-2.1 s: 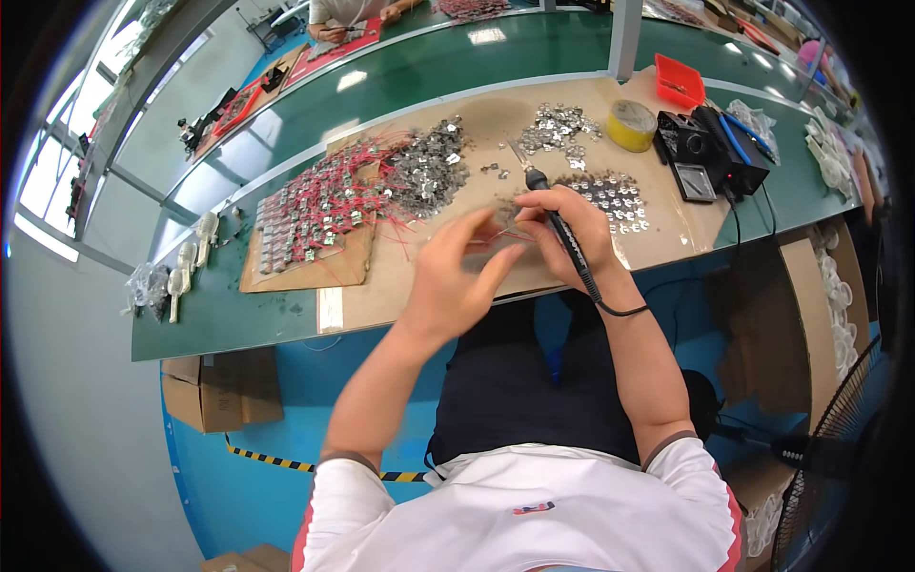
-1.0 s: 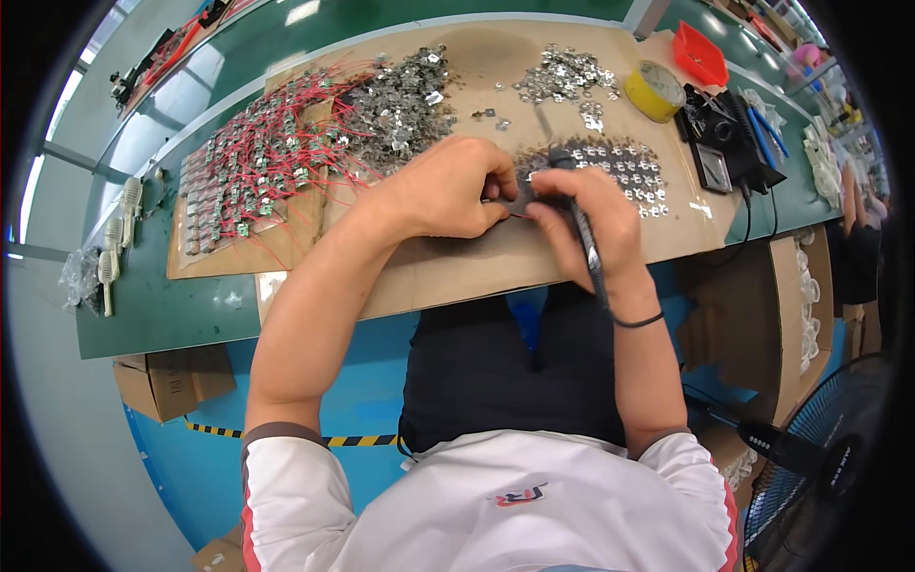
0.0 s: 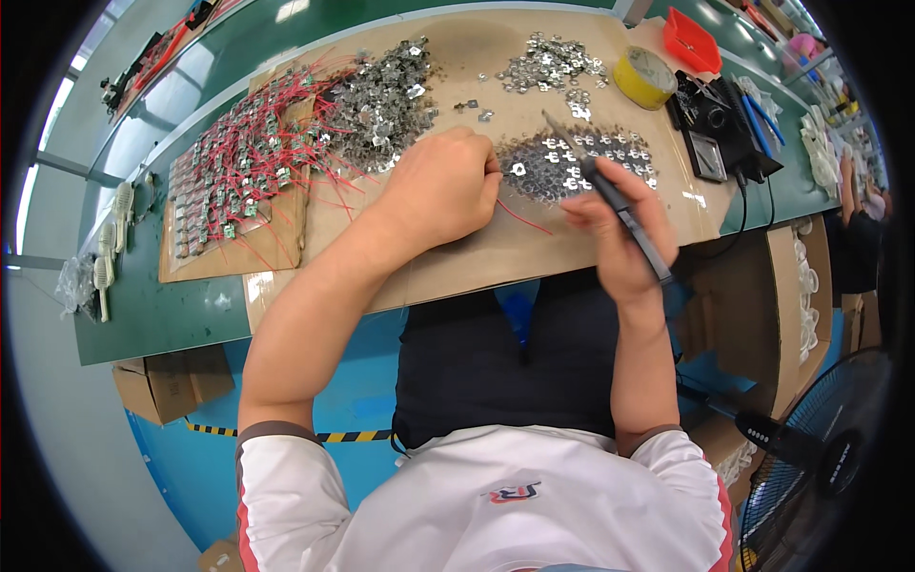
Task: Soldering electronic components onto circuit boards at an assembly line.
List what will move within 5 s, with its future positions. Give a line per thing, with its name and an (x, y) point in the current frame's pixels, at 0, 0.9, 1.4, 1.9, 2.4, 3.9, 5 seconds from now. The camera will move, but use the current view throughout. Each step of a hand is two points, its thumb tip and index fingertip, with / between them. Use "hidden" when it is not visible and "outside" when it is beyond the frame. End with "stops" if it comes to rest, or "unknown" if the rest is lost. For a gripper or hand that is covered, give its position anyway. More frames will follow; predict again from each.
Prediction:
black soldering iron: (612, 197) (611, 217) (610, 219) (607, 218) (626, 201) (630, 181) (629, 219)
small circuit board with red wires: (503, 207) (506, 204) (505, 205) (504, 203) (506, 203) (490, 180) hidden
left hand: (489, 175)/(483, 171) (490, 172)/(478, 169) (490, 171)/(478, 168) (491, 170)/(481, 169) (491, 171)/(482, 171) (492, 121)/(479, 105) (515, 166)/(509, 161)
right hand: (580, 203)/(590, 166) (585, 205)/(578, 187) (585, 207)/(575, 189) (584, 208)/(575, 190) (596, 186)/(590, 157) (602, 163)/(611, 133) (602, 203)/(602, 184)

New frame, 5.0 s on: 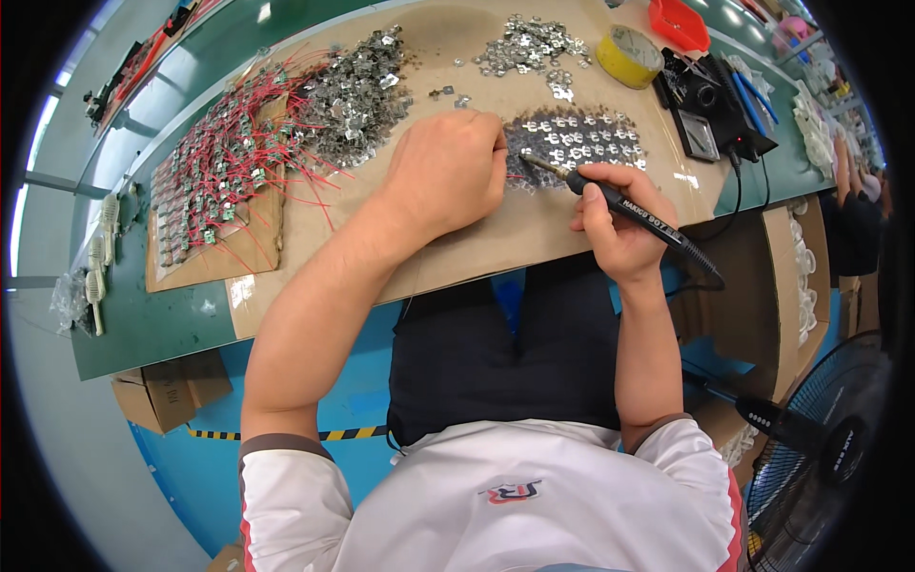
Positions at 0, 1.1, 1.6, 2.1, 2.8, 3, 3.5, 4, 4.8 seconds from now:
black soldering iron: (618, 202) (616, 203) (621, 202) (618, 201) (614, 204) (617, 204) (647, 145) (478, 68) (557, 117)
small circuit board with red wires: hidden (497, 173) (495, 151) (496, 151) (504, 152) (510, 154) hidden hidden hidden
left hand: (496, 151)/(490, 147) (493, 173)/(491, 163) (493, 161)/(483, 154) (492, 156)/(483, 152) (496, 156)/(485, 152) (498, 157)/(487, 152) (506, 161)/(491, 154) (513, 159)/(497, 147) (501, 161)/(492, 154)
right hand: (589, 185)/(588, 166) (587, 185)/(585, 167) (595, 183)/(593, 164) (591, 181)/(592, 163) (588, 186)/(586, 167) (589, 186)/(588, 167) (608, 120)/(594, 91) (443, 83)/(420, 58) (527, 109)/(516, 88)

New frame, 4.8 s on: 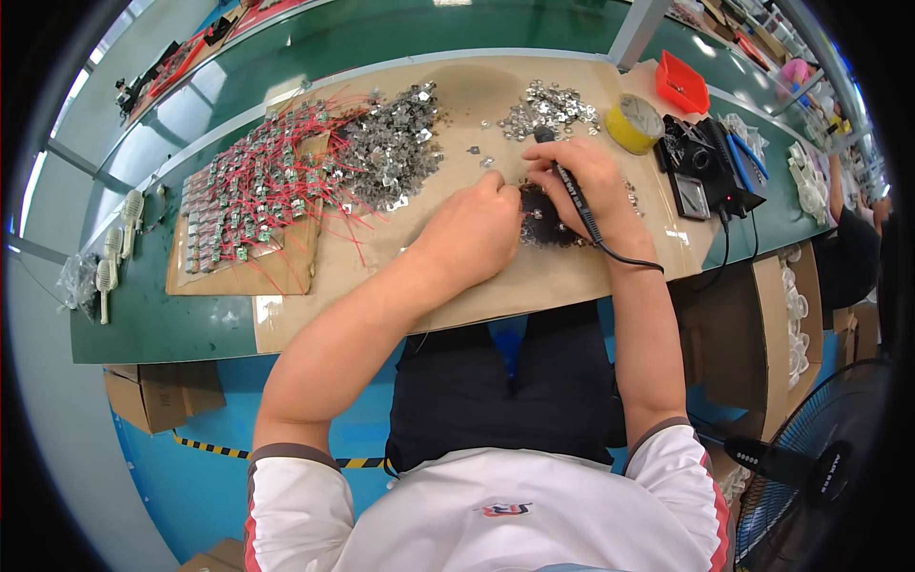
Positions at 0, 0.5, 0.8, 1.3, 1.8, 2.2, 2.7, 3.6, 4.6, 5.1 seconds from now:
black soldering iron: (566, 180) (565, 185) (580, 183) (569, 195) (561, 200) (566, 184) (534, 195) (601, 254) (585, 266) (594, 256)
small circuit board with red wires: hidden (461, 207) (431, 185) outside outside outside outside hidden hidden hidden
small circuit board with red wires: hidden hidden hidden hidden hidden (304, 69) (500, 270) stops
left hand: (515, 217)/(507, 210) (455, 227)/(433, 213) (412, 207)/(396, 209) (342, 38)/(322, 47) (275, 113)/(256, 121) (290, 62)/(291, 63) (421, 258)/(429, 234) (491, 188)/(483, 185) (480, 205)/(475, 201) (495, 202)/(488, 197)
right hand: (541, 172)/(533, 153) (544, 179)/(539, 155) (549, 169)/(550, 148) (545, 182)/(544, 166) (543, 199)/(534, 179) (551, 183)/(543, 159) (524, 203)/(513, 184) (578, 243)/(576, 223) (556, 250)/(559, 231) (571, 242)/(570, 226)

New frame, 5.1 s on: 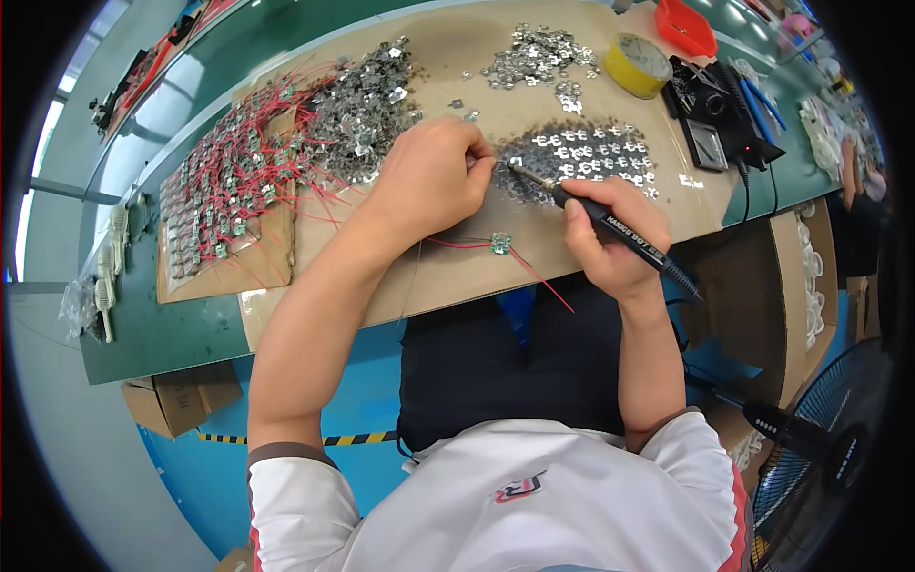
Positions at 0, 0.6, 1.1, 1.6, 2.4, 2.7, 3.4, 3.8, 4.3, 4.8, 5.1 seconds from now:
black soldering iron: (603, 217) (600, 219) (576, 247) (551, 233) (605, 210) (597, 217) (598, 219) (597, 219) (609, 219) (569, 170) (572, 185)
small circuit board with red wires: (500, 243) (500, 243) (500, 243) (494, 209) (488, 192) (493, 190) stops
left hand: (486, 161)/(478, 156) (486, 163)/(478, 155) (475, 135)/(473, 136) (498, 230)/(509, 204) (482, 168)/(476, 163) (481, 165)/(472, 158) (485, 161)/(477, 160) stops
right hand: (575, 202)/(573, 183) (575, 200)/(571, 182) (548, 235)/(540, 210) (522, 220)/(518, 193) (575, 204)/(576, 164) (571, 200)/(572, 178) (573, 201)/(570, 183) (573, 201)/(568, 182) (577, 200)/(575, 177) (554, 148)/(541, 126) (552, 166)/(538, 146)

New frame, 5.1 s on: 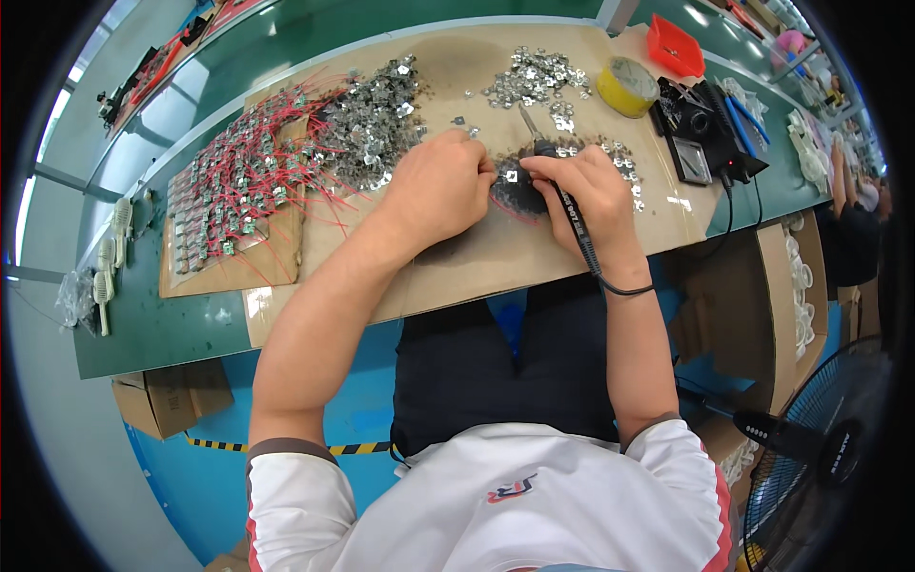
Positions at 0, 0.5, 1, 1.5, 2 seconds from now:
black soldering iron: (563, 197) (564, 195) (637, 198) (632, 217) (621, 225)
small circuit board with red wires: (495, 199) (496, 199) (470, 181) hidden hidden
left hand: (483, 175)/(478, 174) (483, 174)/(476, 172) (465, 135)/(452, 115) (512, 170)/(503, 163) (506, 180)/(502, 171)
right hand: (545, 179)/(533, 161) (544, 179)/(532, 159) (609, 184)/(608, 153) (607, 201)/(607, 181) (593, 211)/(592, 190)

